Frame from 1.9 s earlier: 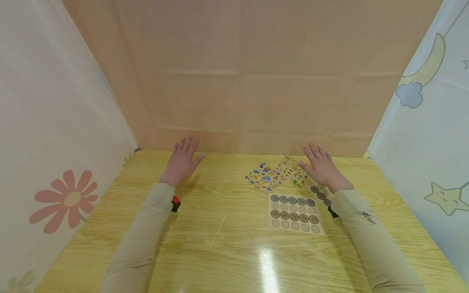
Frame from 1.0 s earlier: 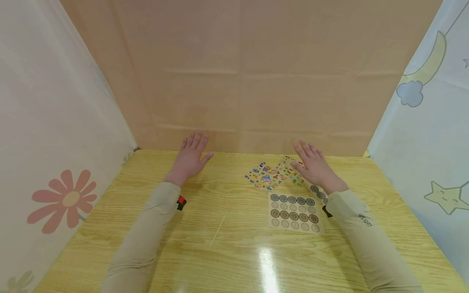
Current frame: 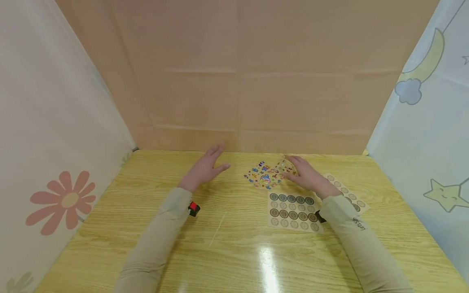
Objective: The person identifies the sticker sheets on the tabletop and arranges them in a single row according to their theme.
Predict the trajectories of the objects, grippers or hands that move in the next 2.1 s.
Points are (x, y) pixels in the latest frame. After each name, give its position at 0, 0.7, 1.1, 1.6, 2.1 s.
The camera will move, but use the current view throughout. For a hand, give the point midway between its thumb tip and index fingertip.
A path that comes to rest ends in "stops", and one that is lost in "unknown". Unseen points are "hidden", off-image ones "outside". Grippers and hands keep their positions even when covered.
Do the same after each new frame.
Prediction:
left hand: (230, 155) (236, 168) (241, 173) (247, 174) (250, 175)
right hand: (289, 165) (289, 172) (287, 176) stops

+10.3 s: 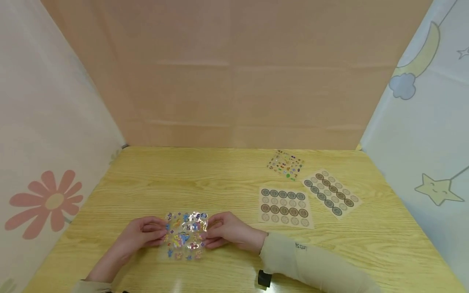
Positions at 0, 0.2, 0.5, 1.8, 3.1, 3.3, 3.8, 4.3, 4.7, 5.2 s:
clear sticker sheet with blue cartoon characters: (185, 236) (181, 237) (172, 238) (166, 236) stops
left hand: (167, 232) (164, 232) (158, 233) (150, 234) (149, 233) (149, 232) (161, 221) (185, 209) (211, 201) (237, 192)
right hand: (206, 235) (203, 235) (199, 234) (195, 229) (196, 228) (196, 228) (204, 219) (215, 204) (230, 190) (257, 175)

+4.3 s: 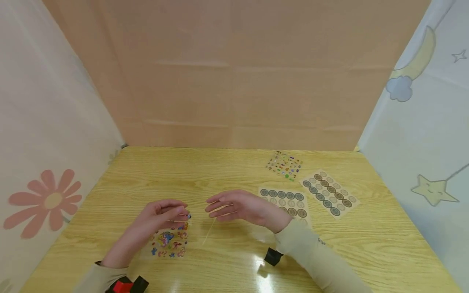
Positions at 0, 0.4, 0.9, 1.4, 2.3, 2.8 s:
left hand: (185, 209) (211, 201) (237, 192) (253, 179) (260, 168) (264, 164)
right hand: (215, 204) (230, 190) (257, 175) (281, 165) (300, 162) (310, 160)

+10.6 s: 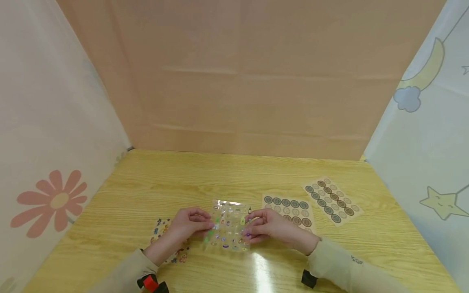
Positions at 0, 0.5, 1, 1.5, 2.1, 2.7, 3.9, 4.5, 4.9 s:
clear sticker sheet with small colorful food icons: (228, 225) (223, 236) (217, 239) (217, 242) (218, 242) (219, 243) stops
left hand: (214, 223) (208, 234) (200, 239) (200, 240) stops
right hand: (249, 230) (242, 241) (238, 241) (238, 242) (240, 242) (243, 238) (244, 238) stops

